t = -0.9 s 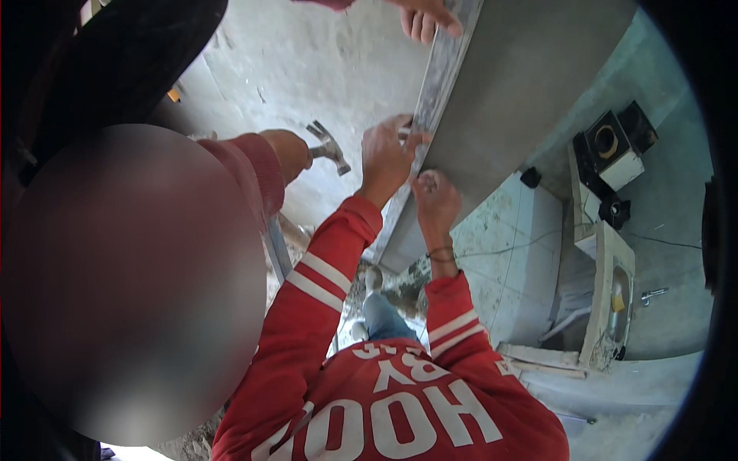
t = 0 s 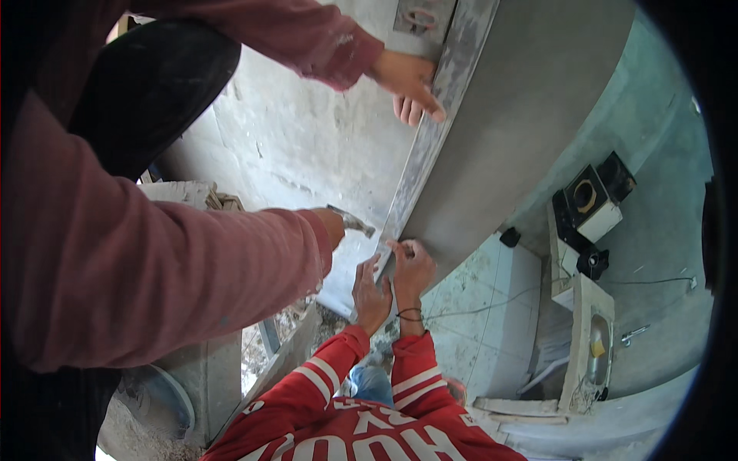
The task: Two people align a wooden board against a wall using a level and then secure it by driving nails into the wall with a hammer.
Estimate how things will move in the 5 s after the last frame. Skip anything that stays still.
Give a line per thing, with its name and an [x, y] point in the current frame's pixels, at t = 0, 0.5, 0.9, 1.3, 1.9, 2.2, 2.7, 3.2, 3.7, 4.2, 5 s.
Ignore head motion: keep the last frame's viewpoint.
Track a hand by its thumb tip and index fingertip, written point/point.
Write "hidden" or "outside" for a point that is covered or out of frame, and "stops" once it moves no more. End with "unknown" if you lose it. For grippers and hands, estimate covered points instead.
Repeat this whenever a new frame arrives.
long grey wooden board: [434, 129] [442, 113] [438, 107] [442, 86] [450, 76] [446, 73] [444, 79] [444, 78] [441, 74] [443, 74] [446, 69]
left hand: [383, 275]/[378, 255] [405, 294]/[380, 254] [404, 297]/[379, 253] [399, 290]/[395, 264] [402, 300]/[398, 262] [398, 302]/[396, 262] [398, 304]/[395, 263] [398, 307]/[396, 272] [389, 299]/[388, 270] [399, 304]/[395, 272] [382, 267]/[372, 251]

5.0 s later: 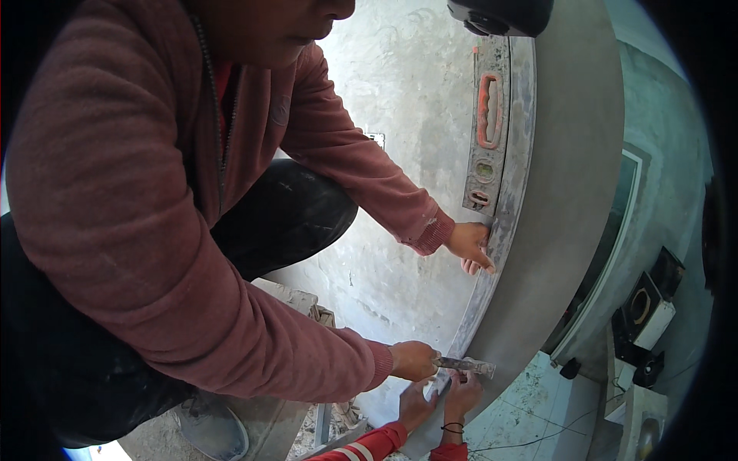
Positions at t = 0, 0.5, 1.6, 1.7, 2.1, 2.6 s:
long grey wooden board: [507, 221] [513, 213] [503, 252] [504, 249] [505, 251] [504, 260]
left hand: [440, 392]/[434, 378] [447, 376]/[444, 354] [460, 355]/[456, 340] stops
right hand: [454, 370]/[462, 377] [453, 368]/[459, 376] [474, 312]/[485, 317] [476, 312]/[488, 317] [480, 310]/[490, 313] [482, 309]/[488, 313]

